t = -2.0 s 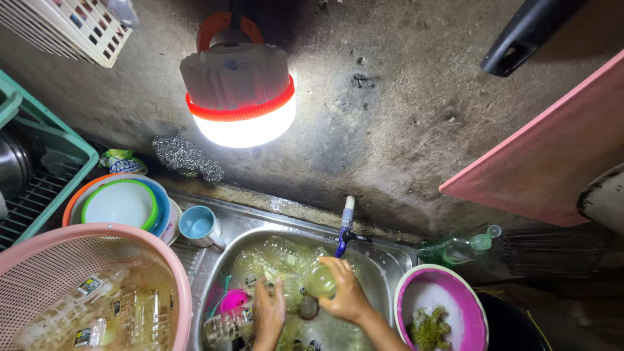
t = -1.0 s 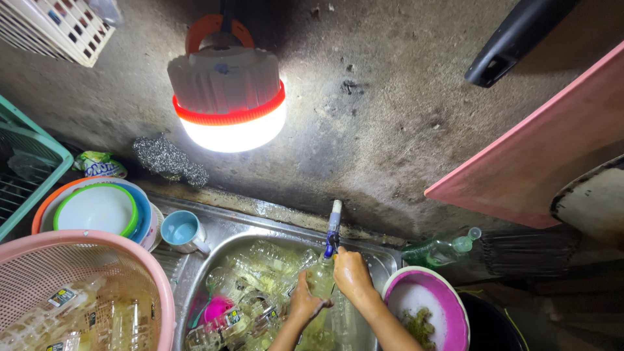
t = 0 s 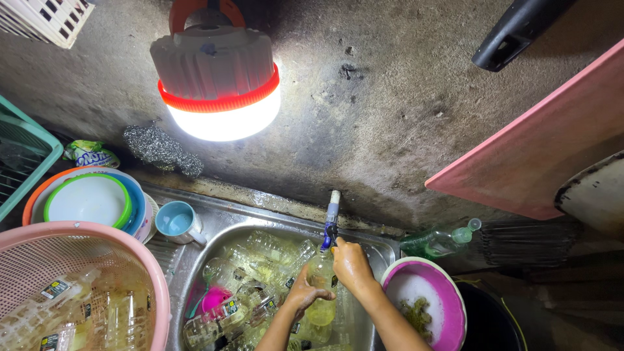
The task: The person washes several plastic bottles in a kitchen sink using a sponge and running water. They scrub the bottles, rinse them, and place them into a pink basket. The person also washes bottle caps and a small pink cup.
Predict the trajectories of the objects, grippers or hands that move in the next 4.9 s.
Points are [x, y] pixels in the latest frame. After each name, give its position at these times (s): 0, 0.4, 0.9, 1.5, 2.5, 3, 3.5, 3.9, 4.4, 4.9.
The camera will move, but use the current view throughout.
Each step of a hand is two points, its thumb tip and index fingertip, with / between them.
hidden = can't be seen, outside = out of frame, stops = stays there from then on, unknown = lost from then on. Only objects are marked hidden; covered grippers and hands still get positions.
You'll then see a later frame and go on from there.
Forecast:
clear plastic bottle with black label: [321, 291] [319, 293] [318, 329] [307, 322] hidden hidden hidden hidden hidden hidden
clear plastic bottle: hidden hidden hidden hidden [309, 275] [317, 268] [318, 266] [316, 264] [318, 262] [319, 287]
black tap handle: [334, 238] [347, 231] [343, 231] [343, 231] [343, 231] [333, 236] [332, 235] [332, 235] [331, 240] [342, 233]
left hand: [333, 299]/[312, 260] [330, 302]/[315, 264] [316, 305]/[335, 317] [305, 294]/[315, 301] [323, 298]/[302, 271] [330, 289]/[309, 259] [333, 287]/[310, 257] [326, 282]/[305, 252] [329, 275]/[308, 247] [328, 290]/[316, 257]
right hand: [336, 248]/[336, 247] [355, 238]/[354, 230] [320, 273]/[314, 287] [307, 295]/[301, 292] [327, 290]/[331, 275] [338, 243]/[339, 249] [332, 241]/[334, 245] [333, 241]/[335, 245] [333, 245]/[335, 249] [349, 239]/[351, 239]

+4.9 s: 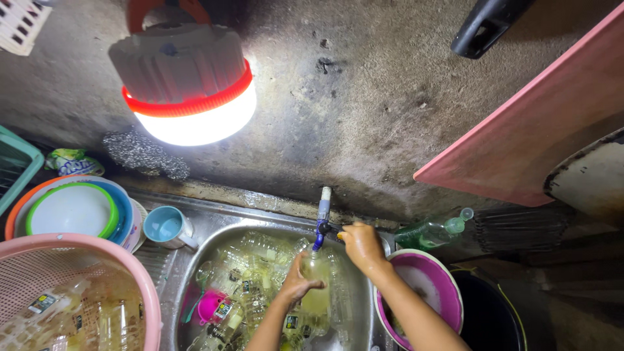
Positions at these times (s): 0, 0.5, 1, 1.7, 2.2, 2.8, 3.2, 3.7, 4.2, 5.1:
clear plastic bottle: [315, 285] [320, 313] [332, 300] [330, 327] hidden hidden hidden hidden hidden hidden
clear ribbed plastic bottle: hidden [254, 309] [258, 321] [273, 304] [303, 276] [308, 283] [310, 286] [311, 286] [316, 306] [323, 296]
left hand: [324, 287]/[311, 255] [306, 288]/[335, 301] outside/[277, 331] [274, 324]/[270, 286] [307, 303]/[291, 274] [319, 295]/[299, 268] [321, 299]/[306, 267] [320, 296]/[303, 264] [321, 305]/[311, 278] [309, 274]/[323, 278]
right hand: [343, 235]/[345, 235] [322, 270]/[315, 274] [322, 272]/[309, 284] [314, 288]/[312, 295] [341, 246]/[344, 225] [326, 250]/[327, 254] [326, 248]/[327, 249] [325, 247]/[329, 250] [345, 235]/[347, 227] [317, 265]/[311, 267]

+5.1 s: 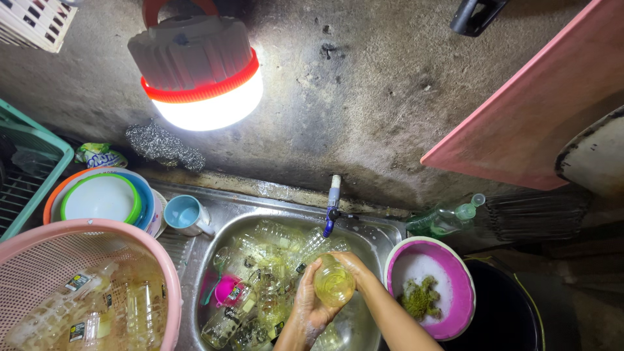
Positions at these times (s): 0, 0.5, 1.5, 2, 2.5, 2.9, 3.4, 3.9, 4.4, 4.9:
clear ribbed plastic bottle: [332, 283] [335, 281] [332, 281] [345, 299] [343, 280] [333, 285] [332, 291] [371, 326] [361, 308] [354, 310]
green mesh scrubbing sponge: [420, 298] [420, 298] [420, 298] [421, 290] outside outside outside outside outside outside
left hand: [318, 260]/[332, 265] [319, 259]/[335, 261] [315, 261]/[329, 264] [345, 277]/[330, 267] [343, 284]/[325, 254] [327, 304]/[306, 281] [331, 299]/[304, 262] [358, 315]/[335, 287] [349, 303]/[322, 285] [365, 322]/[327, 262]
right hand: [327, 254]/[322, 255] [329, 252]/[324, 255] [324, 253]/[320, 260] [403, 282]/[412, 267] [352, 326]/[353, 296] [341, 344]/[340, 315] [343, 322]/[343, 286] [370, 306]/[370, 275] [365, 305]/[366, 272] [366, 271]/[370, 247]

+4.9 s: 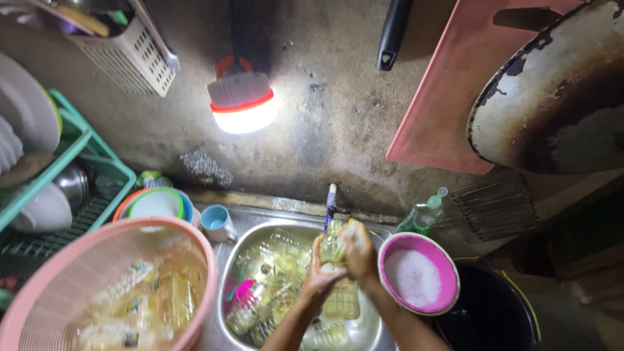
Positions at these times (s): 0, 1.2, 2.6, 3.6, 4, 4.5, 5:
clear ribbed plastic bottle: [338, 271] [310, 253] [336, 265] [287, 238] [313, 252] [309, 262] [265, 243]
green mesh scrubbing sponge: [337, 244] [281, 188] [338, 221] [249, 226] [298, 205] [292, 220] [262, 240]
left hand: [345, 274]/[318, 239] [302, 252]/[295, 223] [322, 260]/[340, 260] [270, 216]/[297, 223] [304, 249]/[306, 221] [294, 240]/[294, 231] [252, 229]/[234, 215]
right hand: [343, 231]/[347, 220] [313, 187]/[319, 178] [331, 215]/[329, 197] [263, 270]/[262, 257] [325, 200]/[322, 194] [310, 222]/[316, 208] [292, 241]/[287, 237]

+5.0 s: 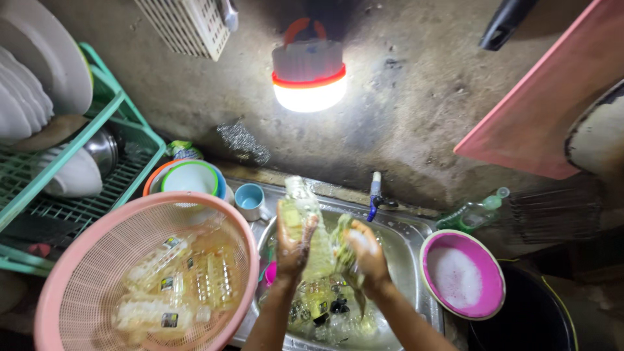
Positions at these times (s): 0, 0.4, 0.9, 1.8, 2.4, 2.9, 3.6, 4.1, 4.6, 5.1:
clear ribbed plastic bottle: [307, 229] [211, 244] [198, 262] stops
clear plastic bottle with black label: hidden hidden hidden [344, 245] [344, 222] [351, 213] [371, 242] [368, 241] [346, 229] [354, 245]
green mesh scrubbing sponge: [346, 246] [336, 222] [352, 214] [372, 249] [348, 230] [359, 220] [374, 205] [370, 202] [365, 210] [369, 188]
left hand: [307, 220]/[282, 200] [228, 245]/[189, 224] [335, 238]/[339, 230] [333, 282]/[310, 250] [337, 235]/[342, 220] [345, 229]/[334, 206] [382, 270]/[365, 225] [362, 228]/[355, 214] [330, 222]/[345, 219] [333, 230]/[366, 238]
right hand: [349, 236]/[340, 229] [340, 195]/[323, 202] [367, 197]/[352, 189] [375, 240]/[368, 238] [347, 224]/[346, 210] [349, 224]/[355, 197] [368, 204]/[373, 184] [381, 200]/[373, 191] [363, 211]/[360, 195] [361, 186]/[354, 172]

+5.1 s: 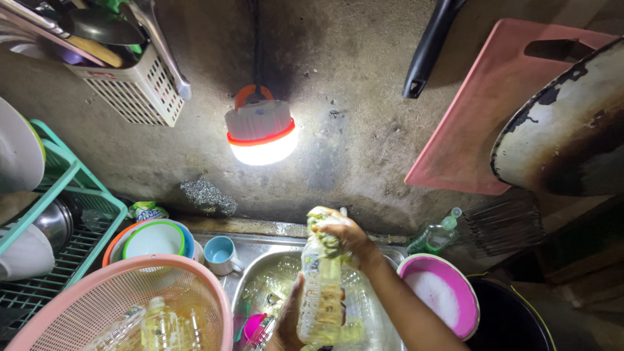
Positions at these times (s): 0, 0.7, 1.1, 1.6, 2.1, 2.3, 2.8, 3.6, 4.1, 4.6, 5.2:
clear plastic bottle with black label: [321, 288] [295, 271] [304, 281] [322, 285] [243, 257] [181, 284] [179, 293] stops
clear plastic bottle with black label: hidden hidden hidden hidden hidden hidden hidden [309, 306] [310, 287] [332, 298] [335, 306]
green mesh scrubbing sponge: [328, 230] [309, 274] [314, 275] [332, 245] [294, 288] [301, 281] [305, 281] [315, 287] [320, 287] [342, 252] [333, 258]
left hand: [300, 276]/[333, 278] [296, 264]/[311, 265] [297, 274]/[313, 276] [317, 288]/[324, 281] [255, 270]/[229, 260] [204, 291]/[160, 289] [252, 293]/[246, 279] [307, 305]/[321, 308] [306, 289]/[300, 276] [318, 312]/[326, 284] [320, 288]/[329, 294]
right hand: [320, 230]/[313, 216] [303, 279]/[303, 267] [311, 287]/[314, 264] [336, 246]/[328, 241] [292, 299]/[285, 282] [298, 283]/[294, 267] [302, 277]/[300, 266] [309, 285]/[306, 271] [315, 291]/[320, 269] [337, 248]/[333, 240] [327, 261]/[324, 259]

